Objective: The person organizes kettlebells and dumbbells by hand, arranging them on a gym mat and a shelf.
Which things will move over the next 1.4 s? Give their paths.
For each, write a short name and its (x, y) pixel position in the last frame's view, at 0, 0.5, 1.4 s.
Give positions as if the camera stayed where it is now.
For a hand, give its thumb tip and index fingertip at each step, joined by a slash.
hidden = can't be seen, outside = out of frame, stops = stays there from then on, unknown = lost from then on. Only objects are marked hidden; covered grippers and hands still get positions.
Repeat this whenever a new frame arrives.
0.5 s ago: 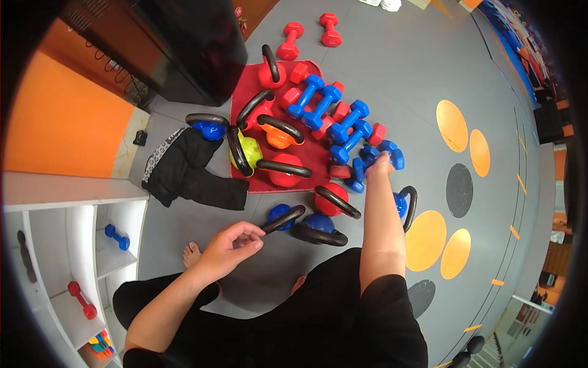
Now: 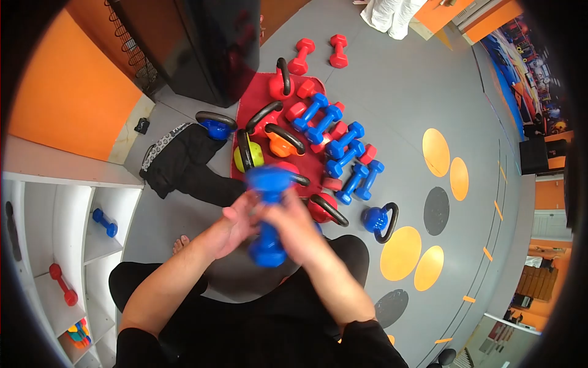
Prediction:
blue dumbbell: (268, 216) (221, 254) (227, 265)
blue dumbbell: (345, 158) (345, 158) (368, 148)
left hand: (245, 208)/(267, 197) (233, 236)/(227, 242) (238, 247)/(232, 254)
right hand: (262, 208)/(257, 198) (352, 152)/(350, 158) (373, 123)/(371, 129)

